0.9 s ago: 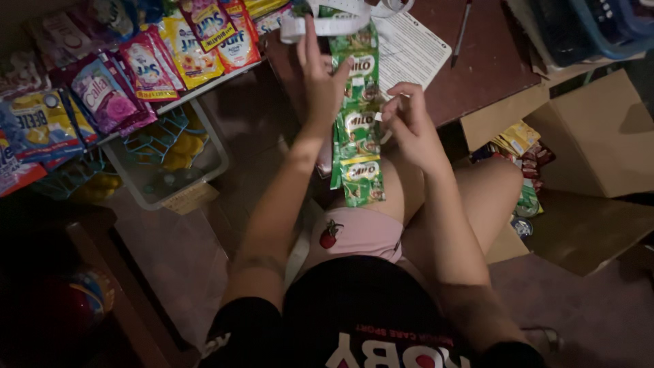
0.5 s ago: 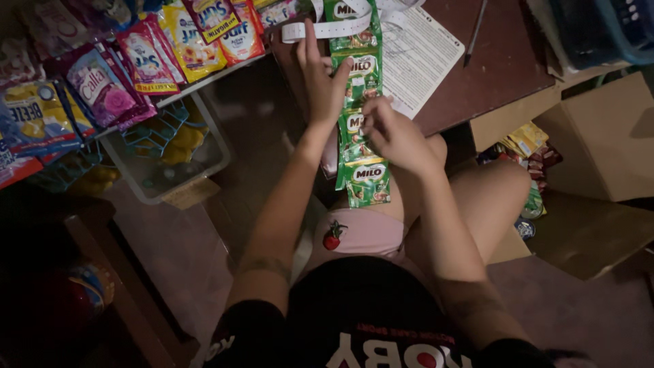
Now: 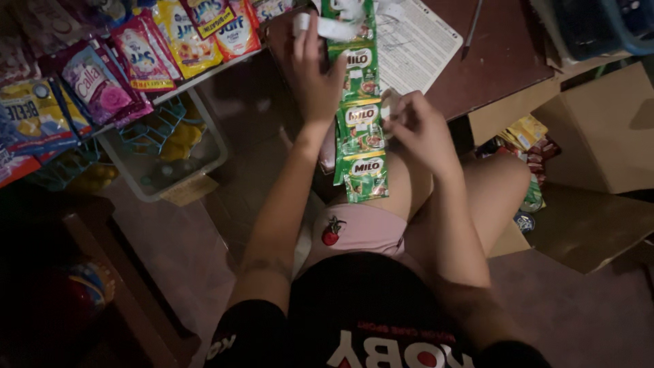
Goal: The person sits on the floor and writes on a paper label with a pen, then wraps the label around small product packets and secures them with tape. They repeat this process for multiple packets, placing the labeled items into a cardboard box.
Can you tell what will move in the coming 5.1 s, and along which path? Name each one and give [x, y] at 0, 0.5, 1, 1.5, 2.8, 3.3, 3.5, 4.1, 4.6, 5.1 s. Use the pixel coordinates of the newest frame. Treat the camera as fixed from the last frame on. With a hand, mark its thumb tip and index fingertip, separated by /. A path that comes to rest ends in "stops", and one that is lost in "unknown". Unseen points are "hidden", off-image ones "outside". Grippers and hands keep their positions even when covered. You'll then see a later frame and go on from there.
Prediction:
green Milo sachet strip: [359, 102] [364, 134] [364, 134] [364, 134] [362, 91] [355, 84] [356, 78] [363, 106] [404, 105] hidden
white label sticker strip: [335, 29] [363, 60] [362, 55] [364, 65] [291, 40] [310, 43] [306, 35] [325, 25] [333, 29] [330, 55]
left hand: [344, 55]/[312, 16] [361, 106]/[358, 30] [375, 92]/[387, 71] [377, 104]/[386, 78] [271, 54]/[268, 38] [305, 71]/[313, 65] [325, 76]/[325, 70] [362, 89]/[368, 71] [331, 80]/[342, 60] [325, 88]/[324, 70]
right hand: [386, 123]/[402, 113] [398, 108]/[408, 68] [388, 113]/[394, 93] [390, 120]/[394, 115] [396, 142]/[386, 127] [370, 112]/[382, 105] [376, 109]/[373, 89] [381, 129]/[376, 112] [416, 103]/[409, 78] unknown

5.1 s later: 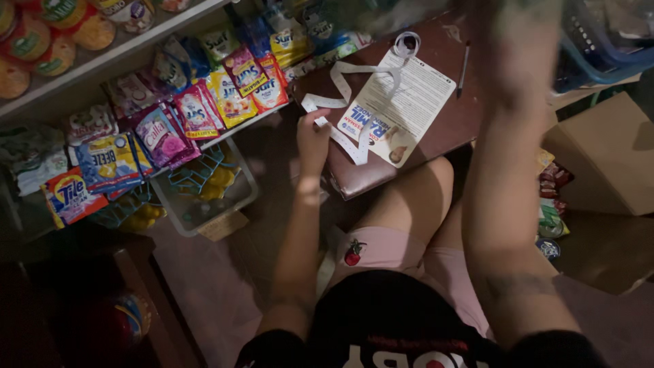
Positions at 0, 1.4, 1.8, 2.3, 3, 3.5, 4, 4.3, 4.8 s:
green Milo sachet strip: hidden [381, 105] [382, 119] [381, 118] [381, 118] [381, 118] [375, 105] stops
white label sticker strip: [332, 100] [343, 106] [349, 113] [363, 115] [365, 116] [343, 108] [344, 97] [349, 98] [351, 104]
left hand: [329, 127]/[327, 113] [358, 148]/[358, 115] [367, 154]/[364, 118] [374, 171]/[379, 121] [372, 171]/[382, 124] [354, 144]/[350, 119] [358, 141]/[355, 121] [362, 148]/[360, 113] [362, 162]/[363, 118]

